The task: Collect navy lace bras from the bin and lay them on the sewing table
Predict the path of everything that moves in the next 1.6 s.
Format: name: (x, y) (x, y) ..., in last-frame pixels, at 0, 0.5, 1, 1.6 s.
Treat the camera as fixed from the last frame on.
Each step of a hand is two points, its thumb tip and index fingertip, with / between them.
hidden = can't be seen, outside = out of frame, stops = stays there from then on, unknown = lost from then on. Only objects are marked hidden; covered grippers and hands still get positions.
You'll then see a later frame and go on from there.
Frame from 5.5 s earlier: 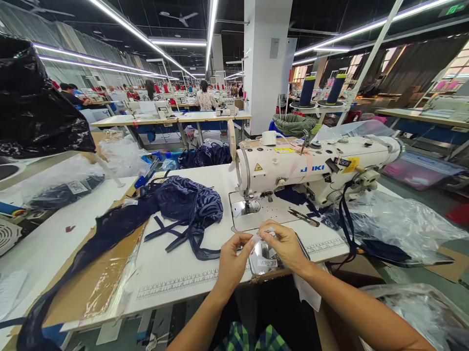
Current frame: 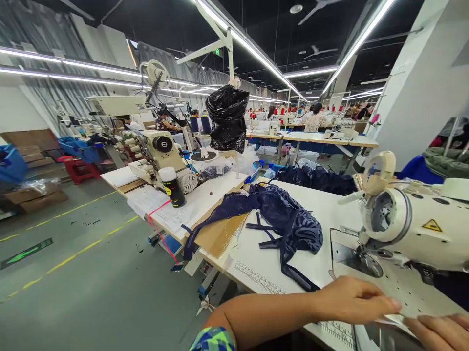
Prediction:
white care label: (394, 321) outside (366, 306) (364, 289)
left hand: (404, 320)/(399, 323) outside (371, 299)/(353, 308) (366, 290)/(349, 300)

